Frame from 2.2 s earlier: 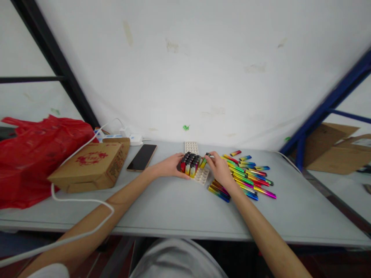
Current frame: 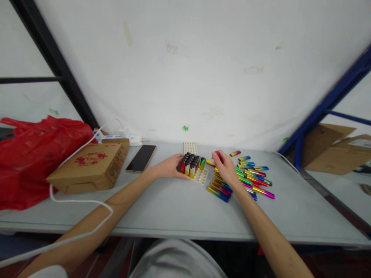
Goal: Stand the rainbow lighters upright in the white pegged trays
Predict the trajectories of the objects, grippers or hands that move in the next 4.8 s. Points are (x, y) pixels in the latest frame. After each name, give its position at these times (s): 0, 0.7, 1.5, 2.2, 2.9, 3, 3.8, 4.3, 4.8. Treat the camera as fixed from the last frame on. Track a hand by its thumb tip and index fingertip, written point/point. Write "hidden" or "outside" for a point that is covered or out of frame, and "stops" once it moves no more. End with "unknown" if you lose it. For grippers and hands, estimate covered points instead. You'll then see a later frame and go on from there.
red and gold lighter: (219, 157) (218, 160) (206, 166) (201, 167) stops
blue and gold lighter: (245, 158) (245, 158) (245, 158) (245, 158) (245, 158) (243, 160) (221, 153) (219, 157) (216, 161)
right hand: (211, 152)/(214, 161) (210, 155)/(216, 165) (205, 161)/(207, 166) (200, 166)/(204, 169) (238, 157)/(246, 154) (237, 158)/(243, 156) (217, 154)/(222, 144) unknown

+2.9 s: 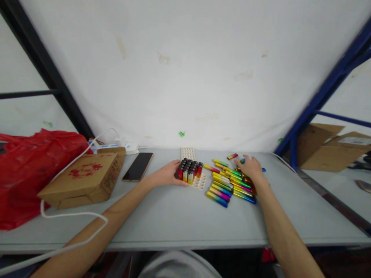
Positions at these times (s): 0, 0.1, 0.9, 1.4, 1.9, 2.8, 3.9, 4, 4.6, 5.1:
blue and gold lighter: (242, 161) (241, 162) (218, 157) (215, 162) (213, 166) (201, 172) stops
blue and gold lighter: hidden hidden hidden hidden hidden hidden (249, 200) (249, 200) (249, 197) (245, 173)
right hand: (235, 160)/(243, 157) (234, 162)/(240, 158) (214, 159)/(218, 149) unknown

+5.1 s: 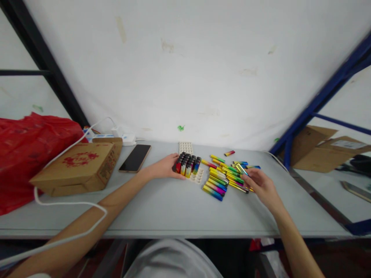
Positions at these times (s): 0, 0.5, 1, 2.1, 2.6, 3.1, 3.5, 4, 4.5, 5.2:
blue and gold lighter: (242, 170) (214, 153) (209, 160) (209, 161) (201, 170) (198, 171) stops
right hand: (242, 176)/(244, 175) (218, 143)/(215, 149) (206, 152)/(207, 163) (202, 158)/(201, 165) (200, 165)/(202, 170) (196, 169)/(197, 172) (193, 169)/(199, 174) (192, 171)/(202, 178) (229, 149)/(227, 151) (219, 160)/(220, 160)

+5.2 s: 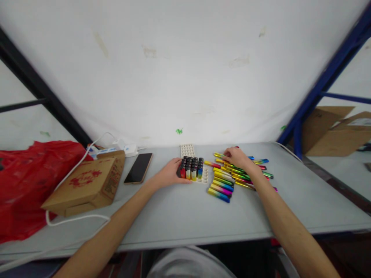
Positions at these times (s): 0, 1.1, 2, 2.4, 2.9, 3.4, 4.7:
green and gold lighter: (223, 156) (218, 153) (209, 161) (199, 178) (198, 178) stops
right hand: (223, 158)/(224, 158) (211, 149)/(215, 160) (203, 158)/(207, 165) (198, 172)/(208, 179) (198, 179)/(205, 183) (205, 167)/(216, 174) (224, 140)/(223, 146)

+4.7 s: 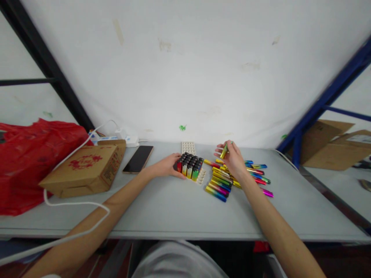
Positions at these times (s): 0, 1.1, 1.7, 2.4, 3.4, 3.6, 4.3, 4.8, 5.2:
green and gold lighter: (224, 152) (213, 155) (208, 163) (205, 166) stops
gold lighter: hidden hidden hidden hidden (222, 170) (222, 170) (225, 157) (215, 158) (216, 161)
right hand: (227, 139)/(224, 146) (208, 153)/(209, 161) (204, 161)/(212, 170) (203, 167)/(206, 169) (224, 173)/(224, 175) (222, 172)/(224, 175) (225, 147)/(224, 152) (208, 154)/(218, 166) (209, 155)/(219, 168)

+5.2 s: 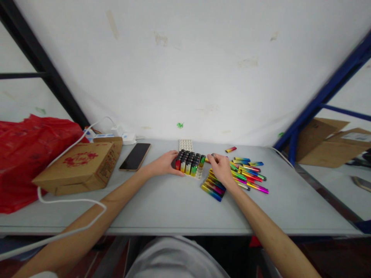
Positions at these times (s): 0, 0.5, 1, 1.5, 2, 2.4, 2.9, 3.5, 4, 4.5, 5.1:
gold lighter: (213, 158) (212, 158) (213, 158) (208, 162) (201, 166) (201, 164) stops
blue and gold lighter: (244, 160) (244, 160) (244, 160) (244, 160) (244, 160) (244, 160) (243, 160) (243, 160) (235, 149) (219, 154) (214, 161)
right hand: (206, 153)/(215, 166) (204, 153)/(213, 166) (206, 153)/(212, 163) (204, 157)/(213, 166) (201, 162)/(207, 169) (200, 164)/(204, 168) (244, 155)/(241, 153) (241, 160)/(239, 161) (231, 146)/(235, 153) (209, 150)/(213, 162) (206, 157)/(213, 168)

